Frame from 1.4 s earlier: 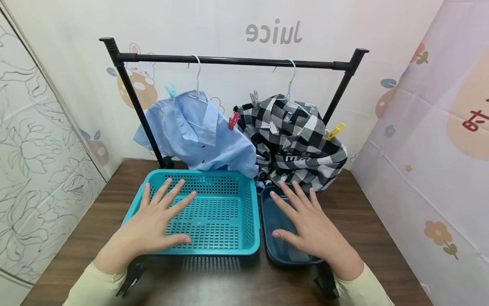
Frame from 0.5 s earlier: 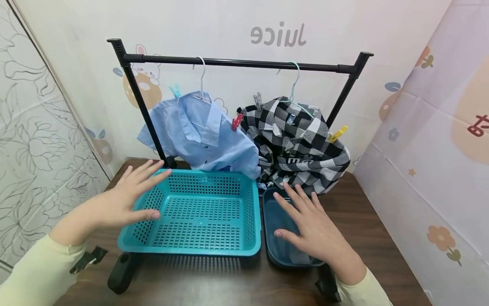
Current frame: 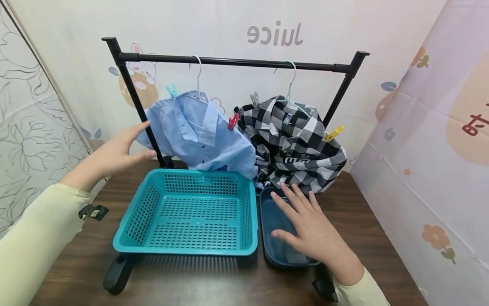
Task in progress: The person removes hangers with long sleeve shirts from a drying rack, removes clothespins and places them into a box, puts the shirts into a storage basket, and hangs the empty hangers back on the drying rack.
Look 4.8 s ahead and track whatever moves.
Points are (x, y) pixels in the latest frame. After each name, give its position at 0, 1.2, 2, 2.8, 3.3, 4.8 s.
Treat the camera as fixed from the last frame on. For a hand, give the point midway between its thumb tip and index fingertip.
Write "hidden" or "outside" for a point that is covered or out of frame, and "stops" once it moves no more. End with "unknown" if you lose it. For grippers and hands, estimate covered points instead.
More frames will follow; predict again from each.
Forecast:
light blue shirt: (200, 138) (200, 138) (200, 138) (200, 138) (200, 137) (205, 129)
white hanger: (198, 94) (198, 94) (198, 94) (198, 94) (199, 93) (202, 77)
red clothespin: (233, 122) (233, 122) (233, 122) (233, 122) (233, 122) (241, 105)
turquoise clothespin: (172, 91) (172, 91) (172, 91) (172, 91) (172, 91) (170, 76)
left hand: (158, 137) (147, 101) (150, 104) (151, 108) (151, 109) (153, 114)

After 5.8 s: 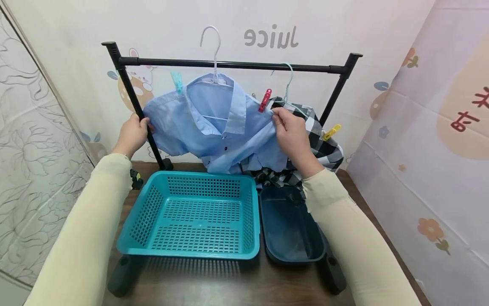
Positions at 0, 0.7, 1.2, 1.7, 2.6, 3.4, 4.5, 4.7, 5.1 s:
light blue shirt: (219, 129) (231, 107) (233, 125) (230, 144) (221, 173) (218, 192) (218, 198) stops
white hanger: (215, 78) (246, 30) (251, 54) (252, 84) (234, 124) (222, 156) (223, 164) (224, 165) (230, 170)
red clothespin: (264, 100) (300, 68) (307, 91) (305, 116) (289, 148) (277, 172) (277, 180) (278, 180) (281, 187)
turquoise clothespin: (177, 82) (194, 28) (195, 50) (199, 80) (185, 126) (175, 162) (174, 168) (175, 168) (179, 170)
right hand: (278, 113) (311, 86) (318, 108) (317, 132) (302, 163) (292, 186) (293, 193) (293, 191) (293, 187)

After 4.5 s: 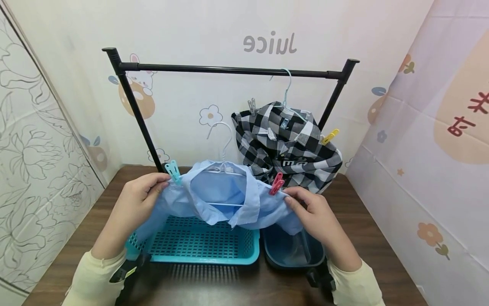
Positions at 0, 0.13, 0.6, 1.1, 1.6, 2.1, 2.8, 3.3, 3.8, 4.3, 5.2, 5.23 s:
light blue shirt: (217, 202) (217, 202) (219, 203) (219, 202) (220, 203) (219, 203) (219, 202) (216, 198) (212, 190) stops
white hanger: (222, 168) (224, 169) (230, 174) (232, 177) (232, 178) (231, 176) (231, 176) (220, 164) (206, 152) (202, 149) (208, 152) (208, 152)
red clothespin: (277, 184) (277, 184) (281, 190) (280, 195) (281, 197) (284, 196) (288, 192) (297, 189) (308, 187) (309, 193) (298, 245) (298, 245)
turquoise clothespin: (173, 172) (174, 172) (178, 174) (181, 176) (182, 176) (180, 176) (180, 175) (170, 170) (159, 164) (157, 162) (161, 164) (161, 164)
left hand: (174, 182) (174, 183) (178, 185) (179, 186) (180, 187) (179, 186) (178, 186) (170, 180) (160, 175) (159, 173) (162, 175) (162, 175)
right hand: (292, 197) (292, 195) (292, 191) (291, 195) (292, 195) (296, 193) (303, 190) (311, 185) (320, 183) (320, 186) (314, 188) (313, 189)

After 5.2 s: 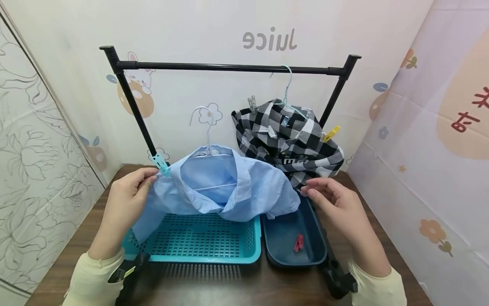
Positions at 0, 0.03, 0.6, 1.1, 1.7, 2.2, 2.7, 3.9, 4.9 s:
light blue shirt: (214, 189) (214, 189) (214, 191) (204, 193) (204, 199) (201, 197) (201, 200) stops
white hanger: (209, 151) (209, 151) (213, 155) (212, 151) (216, 136) (215, 142) (215, 149) (215, 154) (214, 149)
turquoise clothespin: (161, 164) (161, 164) (164, 166) (164, 166) (167, 169) (165, 167) (162, 160) (160, 161) (157, 154)
right hand: (316, 187) (315, 188) (277, 176) (214, 174) (163, 158) (160, 152) (162, 160) (161, 166) (157, 158)

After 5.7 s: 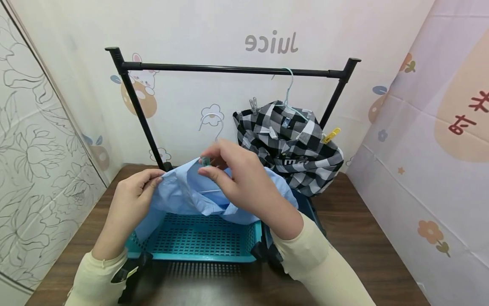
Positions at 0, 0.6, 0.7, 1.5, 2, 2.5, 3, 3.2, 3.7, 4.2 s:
light blue shirt: (210, 194) (213, 193) (213, 193) (215, 192) (215, 192) (215, 193) (214, 193) (215, 192) (220, 199) (220, 200)
white hanger: (218, 138) (215, 156) (215, 156) (215, 156) (215, 156) (215, 156) (215, 157) (217, 158) (227, 170) (226, 170)
turquoise clothespin: (205, 162) (238, 170) (243, 172) (278, 195) (292, 194) (303, 196) (293, 236) stops
right hand: (208, 166) (241, 175) (247, 176) (284, 198) (302, 193) (310, 195) (311, 193) (311, 190) (301, 189) (293, 196)

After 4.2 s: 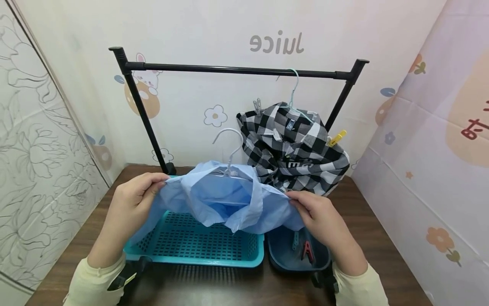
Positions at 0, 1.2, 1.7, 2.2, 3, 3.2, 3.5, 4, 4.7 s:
white hanger: (228, 172) (237, 163) (233, 165) (224, 173) (209, 181) (206, 182) (201, 181) (201, 182) (197, 182)
left hand: (171, 182) (162, 183) (164, 186) (175, 189) (188, 192) stops
right hand: (296, 200) (312, 193) (309, 194) (302, 197) (289, 202) (288, 203) (284, 205) (283, 205) (257, 248)

